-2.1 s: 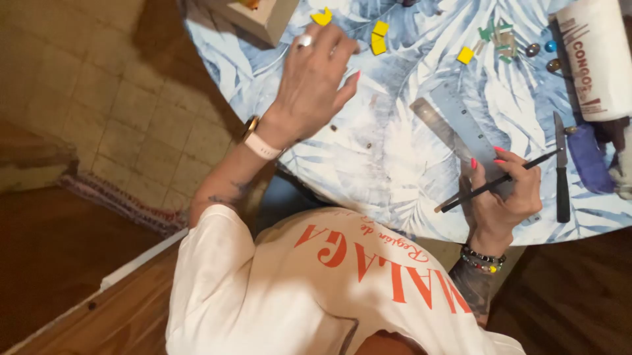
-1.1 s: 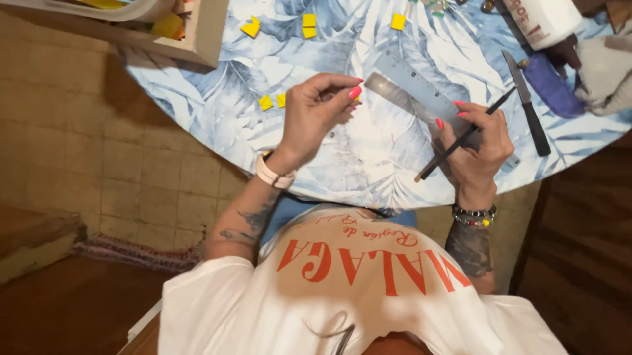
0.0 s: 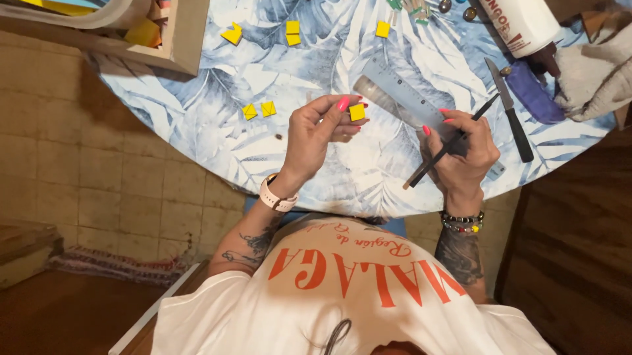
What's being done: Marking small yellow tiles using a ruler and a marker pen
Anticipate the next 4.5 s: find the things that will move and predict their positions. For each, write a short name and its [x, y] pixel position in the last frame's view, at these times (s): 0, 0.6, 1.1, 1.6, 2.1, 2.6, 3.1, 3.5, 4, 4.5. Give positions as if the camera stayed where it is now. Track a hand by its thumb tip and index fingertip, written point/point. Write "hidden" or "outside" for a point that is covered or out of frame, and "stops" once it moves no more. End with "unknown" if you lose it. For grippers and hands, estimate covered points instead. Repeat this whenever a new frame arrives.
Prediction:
translucent ruler: [431, 118] [430, 119] [431, 119] [431, 120] [428, 120] [441, 167] [443, 167] [447, 167] stops
black marker pen: [453, 140] [452, 140] [452, 141] [452, 142] [454, 143] [463, 176] [465, 180] [467, 181] [467, 179] [468, 174]
small yellow tile: [357, 112] [356, 116] [357, 115] [354, 114] [373, 153] stops
left hand: [342, 100]/[356, 96] [344, 103]/[359, 101] [347, 108]/[357, 97] [352, 123]/[356, 96] [362, 156]/[377, 147] [354, 169]/[353, 174] [372, 198]/[372, 173] [371, 197]/[375, 173] stops
right hand: [426, 124]/[449, 124] [425, 126]/[447, 127] [424, 126]/[448, 128] [426, 129]/[448, 128] [428, 128]/[450, 130] [431, 173]/[452, 168] [433, 175]/[454, 172] [437, 175]/[457, 172] [436, 174]/[457, 171] [433, 177]/[458, 165]

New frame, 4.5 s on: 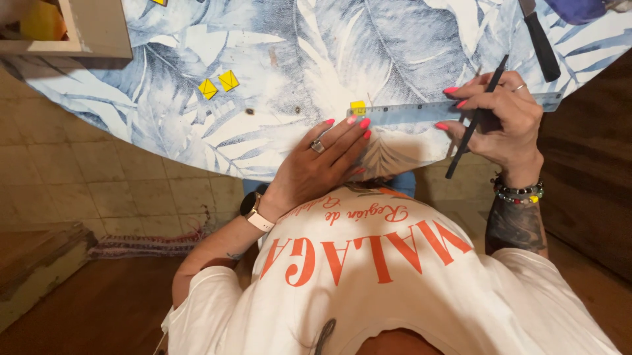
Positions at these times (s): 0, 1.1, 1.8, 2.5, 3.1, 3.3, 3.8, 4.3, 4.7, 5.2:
translucent ruler: [452, 110] [455, 106] [452, 108] [450, 109] [451, 109] [452, 110] [455, 115] [453, 115] [450, 132] [423, 121]
black marker pen: [477, 116] [437, 95] [433, 99] [432, 100] [433, 100] [449, 103] [476, 115] [511, 127] [530, 144] [497, 159]
left hand: [367, 166]/[367, 135] [364, 163]/[369, 132] [364, 161]/[369, 133] [363, 163]/[366, 135] [364, 162]/[367, 135] [365, 163]/[365, 136] [370, 167]/[370, 143] [365, 131]/[359, 102] [366, 130]/[355, 107] [339, 146]/[340, 159]
right hand: [435, 125]/[464, 107] [384, 96]/[382, 94] [383, 98]/[381, 96] [381, 97]/[380, 96] [383, 99]/[381, 95] [401, 95]/[394, 91] [454, 117]/[468, 111] [477, 147]/[498, 115] [521, 155]/[524, 138] [461, 150]/[491, 145]

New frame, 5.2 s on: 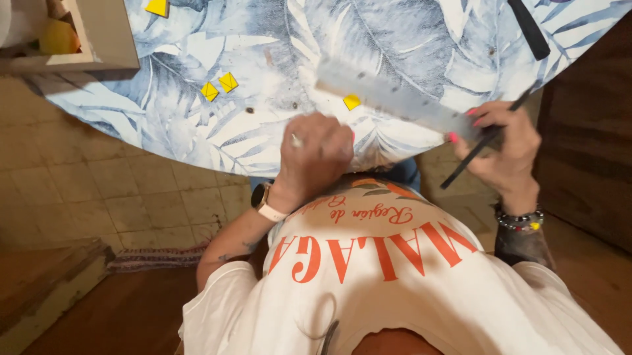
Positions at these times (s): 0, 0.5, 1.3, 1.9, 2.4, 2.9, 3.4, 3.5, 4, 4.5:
translucent ruler: [413, 106] [381, 124] [382, 122] [384, 122] [383, 123] [384, 122] stops
black marker pen: [488, 136] [448, 154] [452, 153] [452, 152] [453, 154] [512, 139] [436, 86] [432, 87] [425, 94] [425, 95]
left hand: [330, 132]/[332, 146] [363, 156]/[360, 116] [364, 154]/[359, 114] [361, 157]/[363, 114] [360, 157]/[362, 114] [361, 158]/[359, 117] [360, 152]/[360, 109] stops
right hand: [453, 131]/[481, 122] [419, 148]/[438, 149] [417, 151]/[441, 147] [419, 147]/[443, 142] [418, 150]/[443, 144] [511, 137]/[501, 90] [387, 86]/[384, 93] [381, 86]/[382, 94] [378, 93]/[381, 97] [380, 93]/[383, 98]

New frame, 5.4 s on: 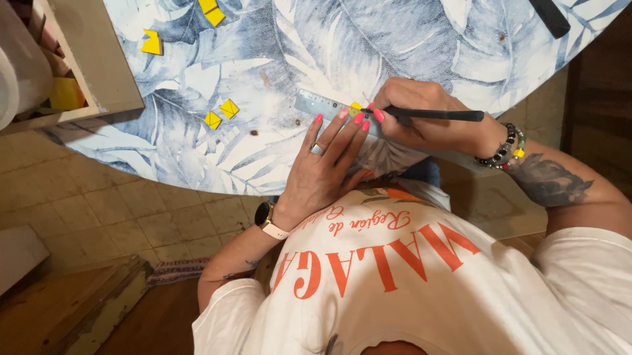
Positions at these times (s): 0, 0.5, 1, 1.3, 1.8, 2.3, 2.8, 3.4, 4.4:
translucent ruler: [391, 131] [390, 132] [391, 132] [394, 131] [393, 131] [500, 74] [467, 83] [370, 137] [371, 132]
black marker pen: [423, 113] [413, 114] [416, 110] [451, 108] [473, 154] [555, 155] [543, 138] [459, 138] [461, 137]
small yellow tile: [355, 108] [355, 108] [355, 108] [355, 108] [355, 108] [355, 108] [361, 130] [358, 125] [358, 125]
left hand: [371, 167]/[369, 127] [371, 166]/[368, 129] [371, 166]/[370, 127] [371, 166]/[371, 127] [370, 168]/[369, 131] [380, 118]/[340, 126] [360, 152]/[356, 134] [343, 148]/[347, 141] [342, 142]/[350, 136]
right hand: [377, 114]/[382, 114] [368, 114]/[372, 116] [373, 111]/[377, 113] [399, 109]/[397, 116] [447, 155]/[465, 146] [520, 141]/[558, 141] [504, 126]/[540, 119] [424, 140]/[448, 136] [424, 137]/[445, 133]

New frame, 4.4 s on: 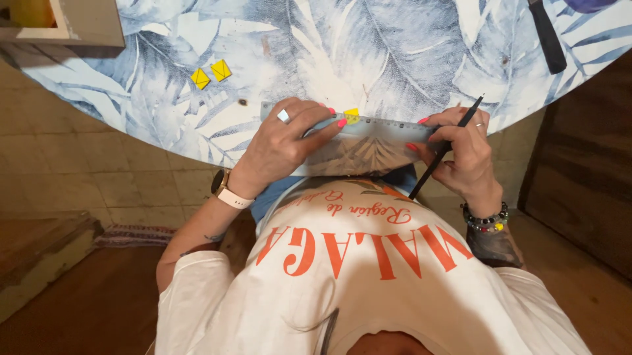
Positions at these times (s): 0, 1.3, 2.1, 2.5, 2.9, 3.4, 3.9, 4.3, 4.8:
black marker pen: [446, 148] [445, 148] [448, 149] [460, 131] [413, 106] [411, 114] [420, 114] [427, 112] [423, 105]
right hand: [411, 141]/[432, 141] [411, 142]/[434, 142] [407, 148]/[436, 138] [424, 111]/[420, 94] [365, 110]/[363, 106] [362, 115]/[362, 112] [373, 116]/[374, 114] [380, 115]/[381, 115] [375, 112]/[374, 111]

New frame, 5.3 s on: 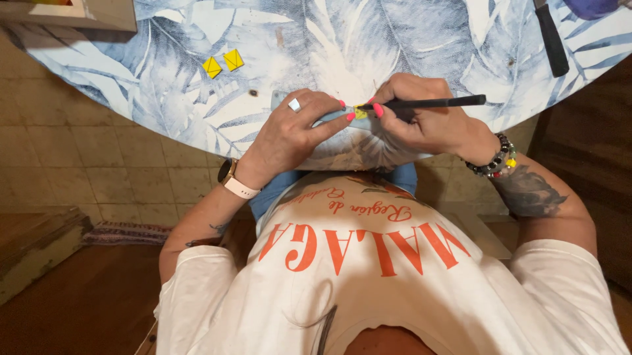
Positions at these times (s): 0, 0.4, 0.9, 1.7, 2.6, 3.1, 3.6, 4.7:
translucent ruler: [368, 119] [369, 125] [510, 71] outside outside [492, 37] [509, 55] [496, 53]
black marker pen: [423, 104] [427, 121] [543, 118] [496, 104] [509, 112] [519, 119] [529, 125] [523, 121]
small yellow tile: [360, 111] [360, 111] [360, 111] [196, 82] stops
small yellow tile: hidden hidden hidden outside outside [361, 116] [356, 111] [363, 111]
left hand: [336, 116]/[350, 117] [344, 124]/[349, 129] [359, 143]/[338, 114] [209, 81]/[178, 90] outside [363, 124]/[350, 103] [358, 134]/[338, 103] [343, 110]/[355, 101]
right hand: [377, 107]/[377, 105] [395, 127]/[395, 106] [507, 102]/[537, 92] [461, 86]/[491, 81] [478, 91]/[509, 83] [483, 104]/[514, 98] [490, 108]/[524, 103] [483, 104]/[516, 101]

